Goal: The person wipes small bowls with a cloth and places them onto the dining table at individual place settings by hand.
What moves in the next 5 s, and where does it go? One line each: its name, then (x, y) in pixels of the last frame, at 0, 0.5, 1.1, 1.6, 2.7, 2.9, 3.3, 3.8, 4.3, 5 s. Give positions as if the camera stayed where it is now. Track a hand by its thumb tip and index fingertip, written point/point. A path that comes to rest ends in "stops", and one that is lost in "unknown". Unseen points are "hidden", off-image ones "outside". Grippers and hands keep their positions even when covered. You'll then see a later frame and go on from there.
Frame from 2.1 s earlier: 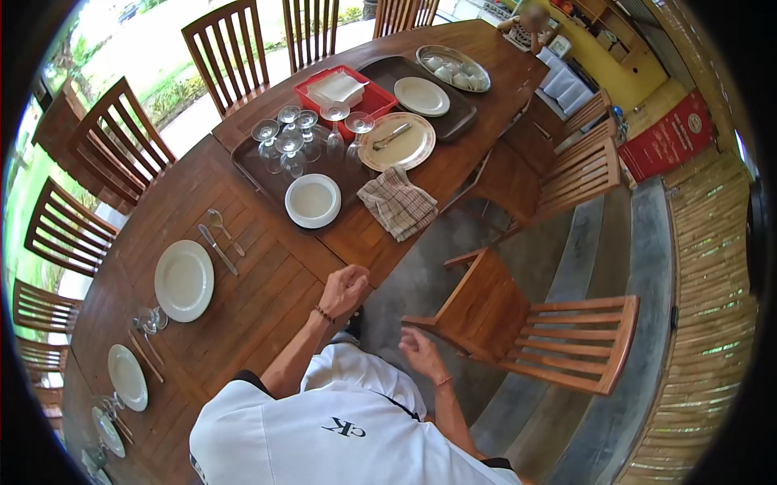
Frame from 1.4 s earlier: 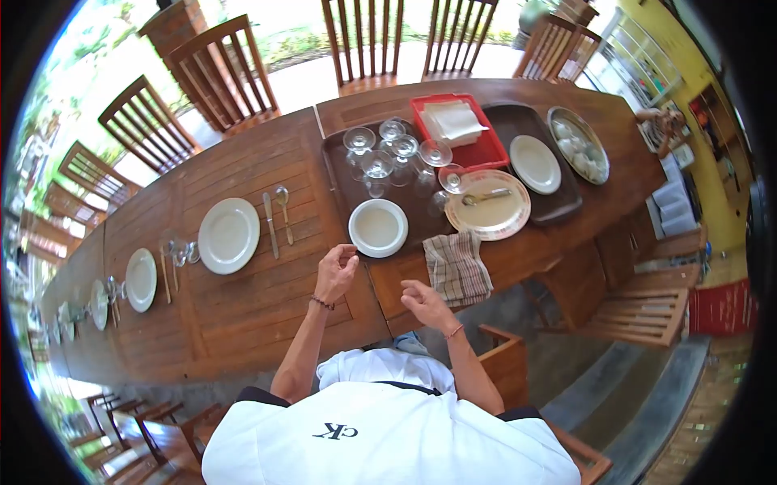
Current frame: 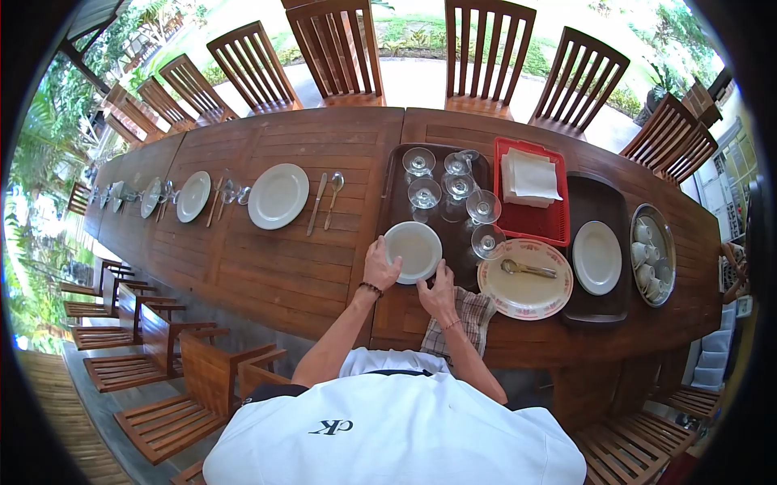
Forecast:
small white dish: (412, 251) (414, 253) (404, 274) (418, 287) (388, 310) (384, 305) (372, 297) (340, 302) (319, 303) (316, 305)
checkered cloth: (467, 321) (467, 321) (467, 321) (467, 321) (454, 314) (448, 316) (388, 334) (368, 334) (356, 337) (336, 354)
left hand: (398, 258)/(382, 236) (392, 254)/(386, 242) (377, 276)/(383, 266) (385, 301)/(383, 298) (366, 298)/(364, 295) (359, 304)/(359, 287) (357, 314)/(365, 297) (311, 322)/(323, 307) (283, 329)/(296, 304) (275, 323)/(291, 299)
right hand: (420, 280)/(444, 259) (429, 274)/(447, 257) (418, 285)/(426, 284) (432, 289)/(440, 291) (443, 334)/(470, 313) (450, 330)/(464, 305) (385, 347)/(384, 311) (347, 335)/(347, 308) (330, 349)/(335, 315) (301, 363)/(292, 332)

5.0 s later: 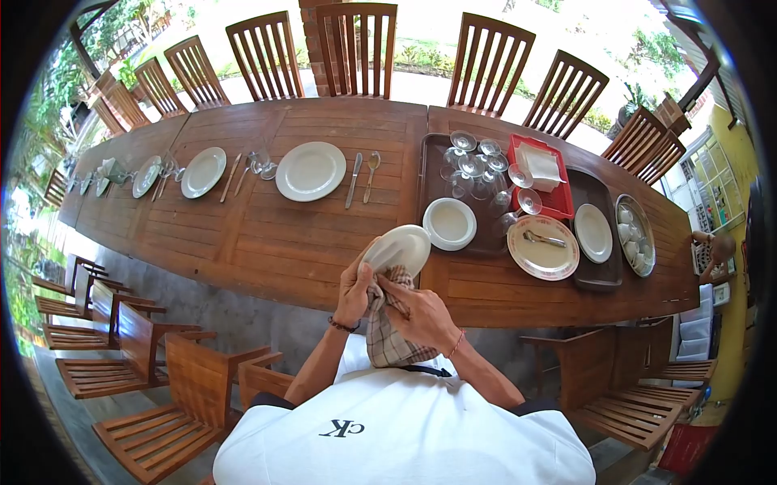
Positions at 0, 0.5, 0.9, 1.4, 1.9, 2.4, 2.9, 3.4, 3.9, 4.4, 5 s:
small white dish: (397, 252) (391, 255) (401, 251) (364, 269) stops
small white dish: (449, 223) (449, 223) (449, 223) (449, 223) (449, 223) (449, 223) (452, 221) (454, 220) (484, 227) (477, 237) (476, 226)
checkered cloth: (395, 319) (393, 314) (395, 308) (423, 300) (456, 295) (495, 282) (503, 279) (494, 277) (493, 266) (484, 283) (494, 287)
left hand: (368, 263)/(377, 242) (363, 262)/(372, 246) (369, 256)/(382, 248) (339, 260)/(346, 256) (348, 262)/(331, 252) (434, 215)/(418, 210) (434, 217)/(426, 212) (437, 212)/(431, 207) (477, 237)/(478, 231) (470, 253)/(467, 239) (469, 239)/(465, 222)
right hand: (393, 309)/(384, 274) (396, 304)/(385, 279) (397, 293)/(391, 269) (431, 288)/(431, 266) (467, 284)/(469, 263) (503, 273)/(505, 253) (507, 271)/(506, 250) (499, 269)/(498, 248) (499, 253)/(501, 230) (493, 263)/(484, 241) (497, 270)/(480, 248)

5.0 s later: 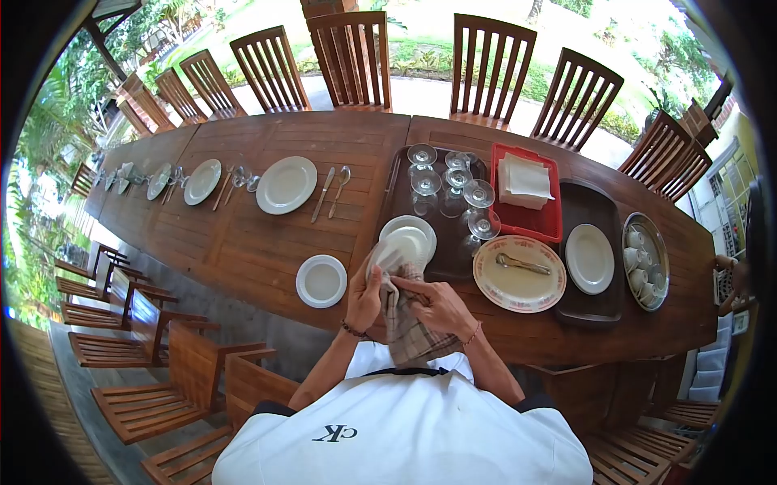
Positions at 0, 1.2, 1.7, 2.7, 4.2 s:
small white dish: (398, 252) (372, 283) (349, 279) (314, 282) (314, 282)
small white dish: (409, 224) (409, 224) (409, 224) (409, 224) (428, 256)
checkered cloth: (413, 320) (397, 345) (403, 340) (430, 321) (426, 304)
left hand: (380, 267)/(386, 248) (364, 265)/(368, 249) (339, 270)/(335, 256) (306, 270)/(295, 263) (412, 275)/(412, 263)
right hand: (418, 302)/(400, 276) (399, 306)/(387, 293) (398, 309)/(384, 304) (440, 293)/(431, 280) (440, 277)/(438, 258)

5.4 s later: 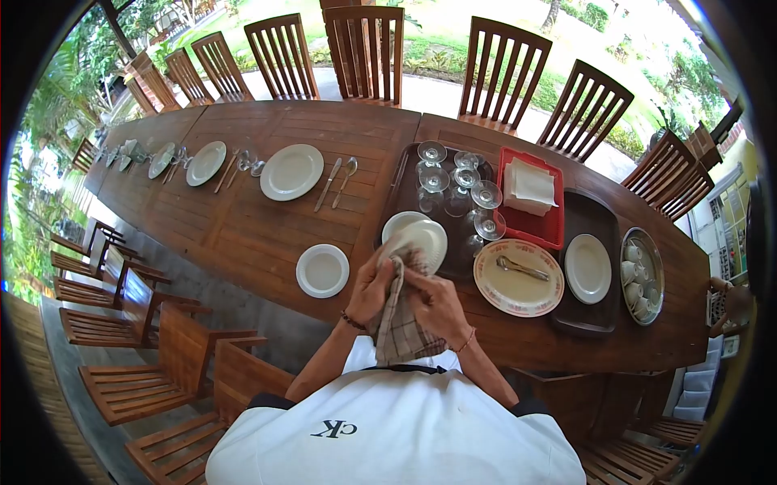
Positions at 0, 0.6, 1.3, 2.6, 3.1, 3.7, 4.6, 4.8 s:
small white dish: (415, 245) (376, 238) (351, 279) (321, 270) stops
small white dish: (401, 223) (401, 223) (401, 223) (401, 223) (401, 223) (413, 225) (441, 243) (427, 239)
checkered cloth: (403, 313) (404, 304) (388, 321) (420, 307) (421, 305) (438, 306) (430, 303) (423, 309)
left hand: (389, 259)/(398, 238) (346, 251)/(358, 233) (360, 271)/(391, 254) (300, 274)/(293, 270) (366, 257)/(361, 256) (392, 231)/(382, 227) (428, 263)/(420, 274) (411, 253)/(405, 266)
right hand: (418, 288)/(406, 264) (415, 290)/(404, 269) (396, 302)/(381, 283) (435, 289)/(429, 272) (435, 290)/(429, 272) (452, 291)/(449, 274) (452, 281)/(453, 254) (436, 297)/(426, 270)

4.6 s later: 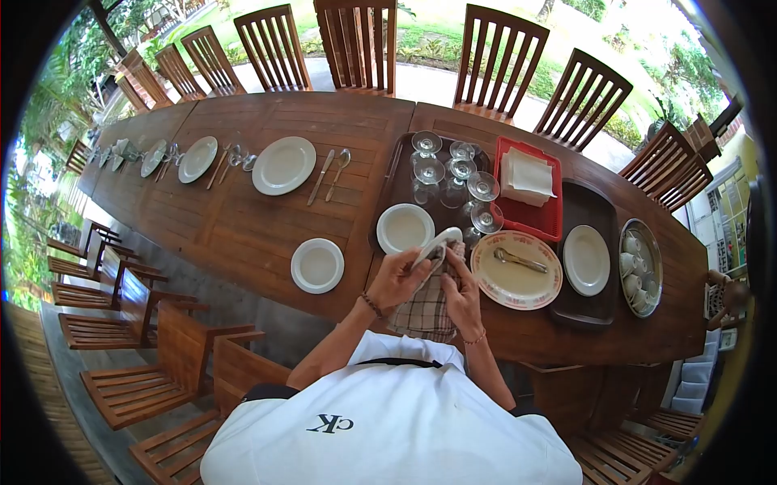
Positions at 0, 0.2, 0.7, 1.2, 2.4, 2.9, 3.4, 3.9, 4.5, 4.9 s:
small white dish: (436, 246) (422, 240) (406, 252) (389, 254) (408, 251) (404, 244) (409, 247) (400, 288) (400, 283) (415, 243)
checkered cloth: (426, 299) (419, 305) (420, 308) (436, 300) (428, 296) (413, 293) (425, 300) (450, 303) (449, 304) (413, 300)
left hand: (423, 259)/(416, 269) (405, 249)/(399, 262) (388, 247)/(381, 265) (373, 243)/(360, 261) (385, 246)/(374, 263) (387, 243)/(377, 263) (391, 242)/(378, 265) (392, 270)/(383, 269) (389, 267)/(381, 265) (395, 249)/(399, 239)
right hand: (448, 277)/(449, 249) (433, 293)/(422, 265) (430, 298)/(418, 268) (444, 293)/(434, 268) (439, 284)/(428, 262) (425, 281)/(414, 252) (435, 289)/(421, 268) (461, 290)/(455, 274) (459, 293)/(453, 275) (425, 282)/(410, 258)

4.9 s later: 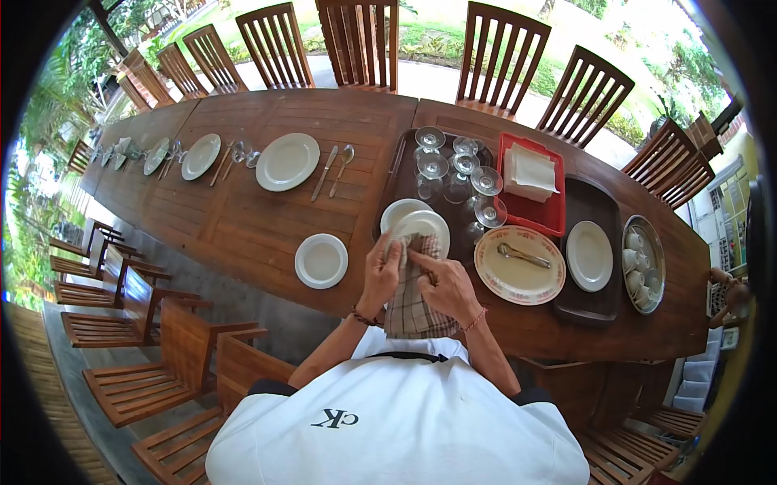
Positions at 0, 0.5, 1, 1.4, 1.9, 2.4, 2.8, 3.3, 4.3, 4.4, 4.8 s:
small white dish: (420, 236) (407, 240) (391, 259) (366, 263) (329, 267) (317, 261) stops
small white dish: (392, 300) (392, 300) (392, 300) (392, 300) (392, 300) (392, 300) (392, 300) (387, 266) (411, 234) (394, 239) (400, 238)
checkered cloth: (418, 293) (414, 303) (416, 283) (397, 305) (434, 292) (445, 298) (455, 301) (452, 296) (402, 268) (419, 259) (400, 268)
left hand: (400, 243)/(403, 232) (380, 240)/(388, 228) (385, 242)/(386, 225) (372, 252)/(402, 241) (314, 255)/(315, 247) (300, 259)/(292, 256) (383, 277)/(375, 274) (373, 262)/(367, 273) (383, 239)/(394, 223) stops
right hand: (429, 275)/(414, 251) (424, 287)/(407, 263) (436, 273)/(424, 247) (406, 290)/(389, 268) (445, 273)/(438, 252) (459, 281)/(453, 263) (467, 283)/(473, 255) (464, 281)/(472, 264) (403, 284)/(396, 246) (419, 272)/(416, 240) (410, 283)/(402, 252)

